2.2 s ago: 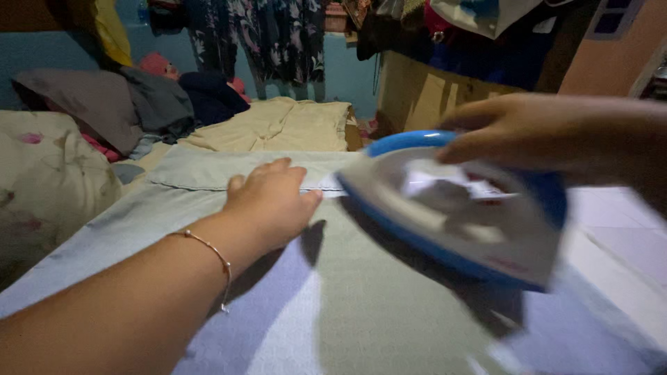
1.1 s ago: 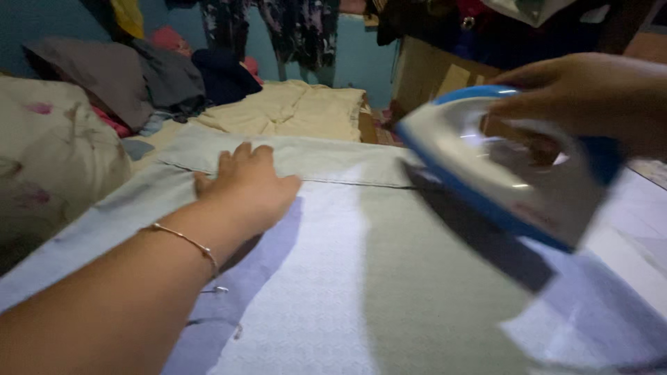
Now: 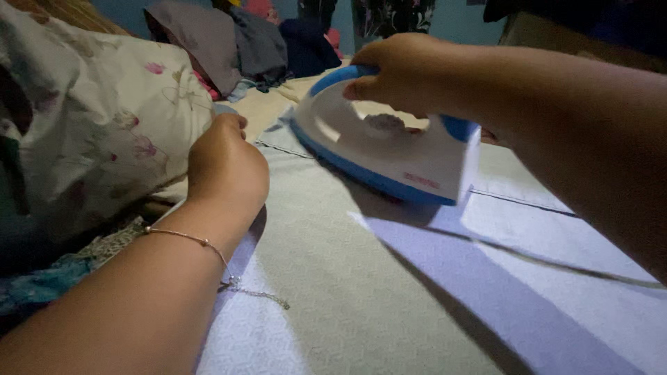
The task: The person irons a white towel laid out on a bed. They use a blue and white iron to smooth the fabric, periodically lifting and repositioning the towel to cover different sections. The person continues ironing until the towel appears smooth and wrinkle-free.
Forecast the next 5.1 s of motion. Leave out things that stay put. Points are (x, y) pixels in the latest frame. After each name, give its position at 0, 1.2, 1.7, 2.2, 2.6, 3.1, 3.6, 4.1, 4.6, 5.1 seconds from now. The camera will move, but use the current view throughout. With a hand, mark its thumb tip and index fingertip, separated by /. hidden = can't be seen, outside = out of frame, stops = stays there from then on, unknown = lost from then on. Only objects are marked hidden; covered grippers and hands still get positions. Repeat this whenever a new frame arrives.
blue and white iron: (386, 141) (385, 150) (371, 159) (385, 224) (406, 205) (359, 250) (362, 228) (392, 217) (403, 186) (635, 208)
white towel: (406, 255) (406, 242) (410, 247) (413, 299) (394, 274) (409, 341) (398, 319) (394, 299) (412, 244) (412, 244)
left hand: (238, 144)/(240, 123) (192, 186)/(190, 187) (209, 187)/(205, 185) (195, 187)/(220, 196) (210, 183)/(235, 207) (213, 209)/(231, 195) (199, 209)/(216, 203) (194, 212)/(212, 204) (259, 195)/(238, 167) (250, 158)/(247, 149)
right hand: (348, 99)/(356, 76) (331, 95)/(355, 103) (318, 121)/(342, 108) (331, 180)/(345, 170) (344, 154)/(365, 154) (275, 220)/(307, 187) (298, 198)/(327, 171) (336, 172)/(356, 161) (348, 142)/(379, 132) (609, 166)/(638, 148)

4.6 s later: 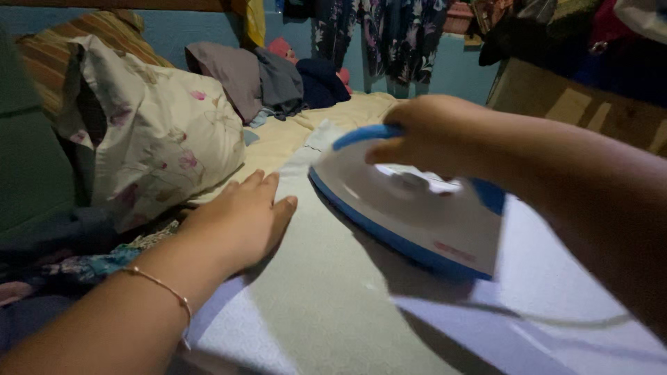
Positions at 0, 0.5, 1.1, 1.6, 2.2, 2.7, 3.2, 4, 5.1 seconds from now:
blue and white iron: (415, 200) (624, 234) outside outside outside outside outside (545, 192) (482, 179)
left hand: (290, 201)/(271, 176) (284, 169)/(280, 161) (380, 196)/(365, 165) (362, 186)/(347, 164) (462, 228)/(443, 193) (466, 238)/(447, 198) (488, 231)/(463, 193) (374, 187)/(354, 158) (345, 173)/(334, 152)
right hand: (370, 160)/(396, 153) (599, 195)/(627, 181) (593, 227)/(623, 214) (630, 237)/outside outside outside outside/(655, 207) (519, 148)/(511, 116) (461, 142)/(453, 112)

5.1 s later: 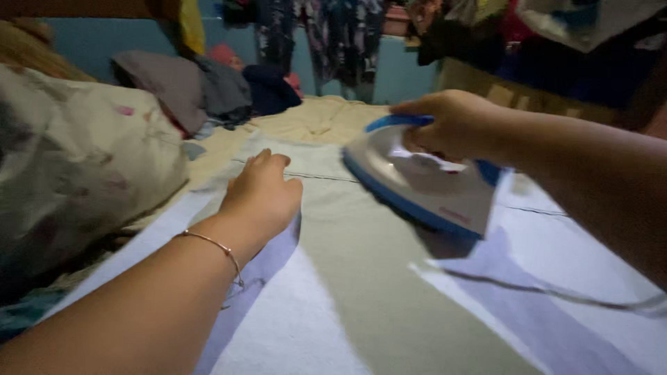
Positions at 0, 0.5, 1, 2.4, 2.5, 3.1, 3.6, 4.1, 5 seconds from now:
blue and white iron: (425, 179) (409, 190) (525, 237) (395, 220) (410, 235) (574, 254) (402, 205) (366, 197) (571, 258)
left hand: (295, 181)/(284, 161) (265, 197)/(241, 173) (264, 196)/(240, 174) (231, 183)/(236, 171) (234, 183)/(236, 170) (229, 187)/(230, 172) (229, 185)/(235, 170) (234, 190)/(225, 155) (232, 194)/(217, 171)
right hand: (403, 145)/(396, 117) (381, 160)/(374, 138) (494, 196)/(512, 199) (349, 186)/(374, 184) (356, 204)/(377, 196) (535, 201)/(566, 216) (348, 158)/(384, 169) (316, 152)/(355, 159) (538, 204)/(562, 222)

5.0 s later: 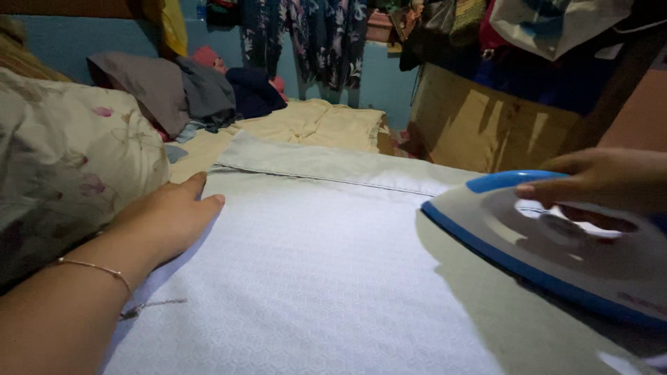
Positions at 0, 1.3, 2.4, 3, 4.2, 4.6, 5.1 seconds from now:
blue and white iron: (558, 245) (509, 236) (487, 228) (527, 279) (373, 198) (545, 229) (439, 202)
left hand: (215, 201)/(198, 178) (215, 200)/(199, 178) (205, 193)/(199, 173) (203, 195)/(197, 172) (219, 192)/(202, 176) (219, 205)/(190, 179) (231, 217)/(209, 192)
right hand: (523, 194)/(546, 210) (463, 185)/(491, 203) (441, 183)/(464, 189) (497, 244)/(502, 235) (321, 156)/(360, 165) (502, 185)/(525, 187) (426, 157)/(423, 145)

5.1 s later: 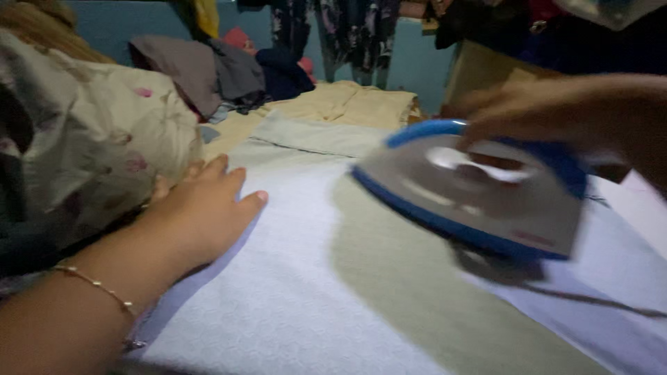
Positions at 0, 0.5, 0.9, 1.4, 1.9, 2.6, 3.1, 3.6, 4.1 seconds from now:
blue and white iron: (474, 193) (357, 183) (347, 276) (303, 279) (482, 221) (643, 339) outside (532, 198) (635, 220)
left hand: (262, 197)/(240, 171) (233, 183)/(235, 175) (194, 126)/(223, 169) (188, 125)/(258, 173) (249, 172)/(238, 177) (422, 210)/(401, 180) (420, 209)/(397, 172) (392, 174)/(380, 155) (377, 165)/(360, 140)
right hand: (464, 145)/(460, 132) (321, 141)/(331, 131) (317, 247)/(291, 215) (229, 234)/(262, 214) (445, 175)/(442, 172) (618, 275)/(608, 256) outside (500, 144)/(491, 122) (623, 155)/(623, 140)

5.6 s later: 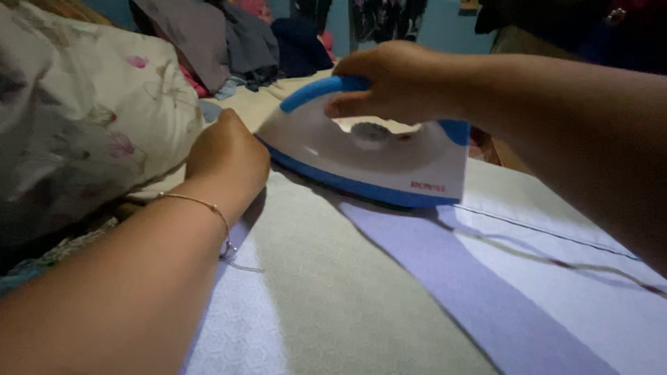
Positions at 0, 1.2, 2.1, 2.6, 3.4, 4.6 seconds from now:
blue and white iron: (370, 148) outside (553, 203) (644, 252) outside outside
white towel: (386, 260) (376, 231) stops
left hand: (244, 141)/(233, 133) (395, 160)/(376, 140) (324, 157)/(309, 135) (320, 165)/(301, 135) (308, 157)/(300, 131) (310, 158)/(300, 132)
right hand: (326, 114)/(338, 83) outside (515, 137)/(530, 159) (594, 170)/(622, 197) (629, 180)/(650, 195) (654, 203)/outside

